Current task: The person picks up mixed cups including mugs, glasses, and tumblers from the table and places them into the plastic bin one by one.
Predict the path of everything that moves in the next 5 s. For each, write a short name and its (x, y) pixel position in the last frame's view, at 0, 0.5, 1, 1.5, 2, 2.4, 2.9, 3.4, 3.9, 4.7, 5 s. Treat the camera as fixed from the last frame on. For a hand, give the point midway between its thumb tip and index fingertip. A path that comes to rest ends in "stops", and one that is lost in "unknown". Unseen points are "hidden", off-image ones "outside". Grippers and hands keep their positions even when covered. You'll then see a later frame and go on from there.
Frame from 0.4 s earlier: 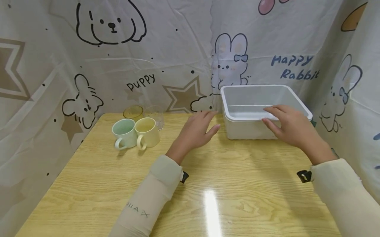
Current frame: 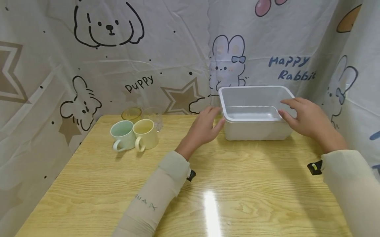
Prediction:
white plastic bin: (260, 113) (260, 113) (260, 113) (260, 113) (258, 114) (258, 113) (257, 114) (256, 114) (256, 114) (254, 114) (252, 115)
left hand: (222, 114) (222, 105) (221, 106) (223, 108) (221, 108) (220, 108) (220, 108) (218, 108) (219, 108) (216, 108) (214, 109)
right hand: (277, 108) (292, 101) (296, 102) (298, 105) (295, 106) (293, 107) (293, 106) (291, 106) (292, 106) (290, 107) (288, 107)

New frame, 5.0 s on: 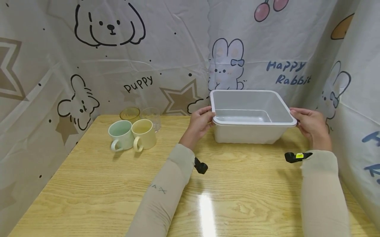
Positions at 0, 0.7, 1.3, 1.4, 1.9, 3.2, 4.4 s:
white plastic bin: (251, 117) (245, 118) (238, 118) (237, 118) (230, 119) (212, 120) (205, 121)
left hand: (213, 110) (207, 111) (200, 112) (199, 112) (191, 112) (174, 113) (167, 114)
right hand: (285, 110) (281, 112) (272, 113) (271, 113) (263, 114) (246, 113) (239, 113)

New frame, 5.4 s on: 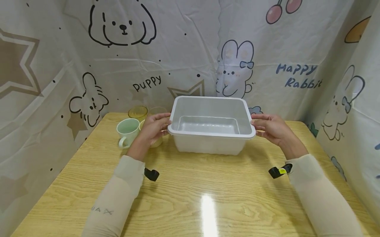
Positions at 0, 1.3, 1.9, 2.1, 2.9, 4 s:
white plastic bin: (211, 126) (209, 135) (208, 138) (208, 140) (207, 144) (207, 144)
left hand: (172, 118) (167, 126) (165, 130) (165, 131) (162, 136) (163, 136)
right hand: (247, 120) (248, 128) (249, 132) (249, 133) (250, 138) (251, 117)

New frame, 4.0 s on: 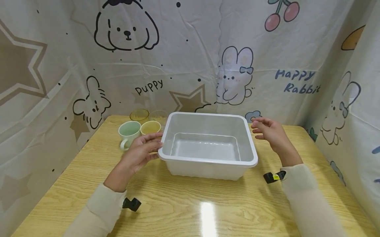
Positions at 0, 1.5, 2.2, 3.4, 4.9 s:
left hand: (164, 138) (161, 137) (143, 140) (150, 141) (148, 129)
right hand: (251, 121) (243, 119) stops

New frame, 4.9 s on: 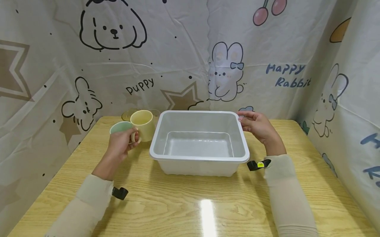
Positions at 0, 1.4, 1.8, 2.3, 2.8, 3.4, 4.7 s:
pale yellow mug: (144, 126) (151, 98) (164, 92) (181, 93) (196, 101) (211, 111) (220, 128)
left hand: (139, 129) (143, 104) (153, 97) (168, 96) (181, 103) (195, 108) (206, 122)

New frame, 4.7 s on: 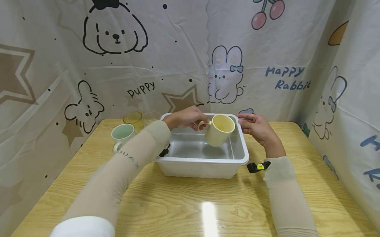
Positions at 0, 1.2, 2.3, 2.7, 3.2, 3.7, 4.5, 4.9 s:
pale yellow mug: (220, 130) (215, 140) stops
left hand: (206, 124) (205, 133) (202, 138) (203, 137) (203, 138) (202, 137) (200, 117) (198, 108)

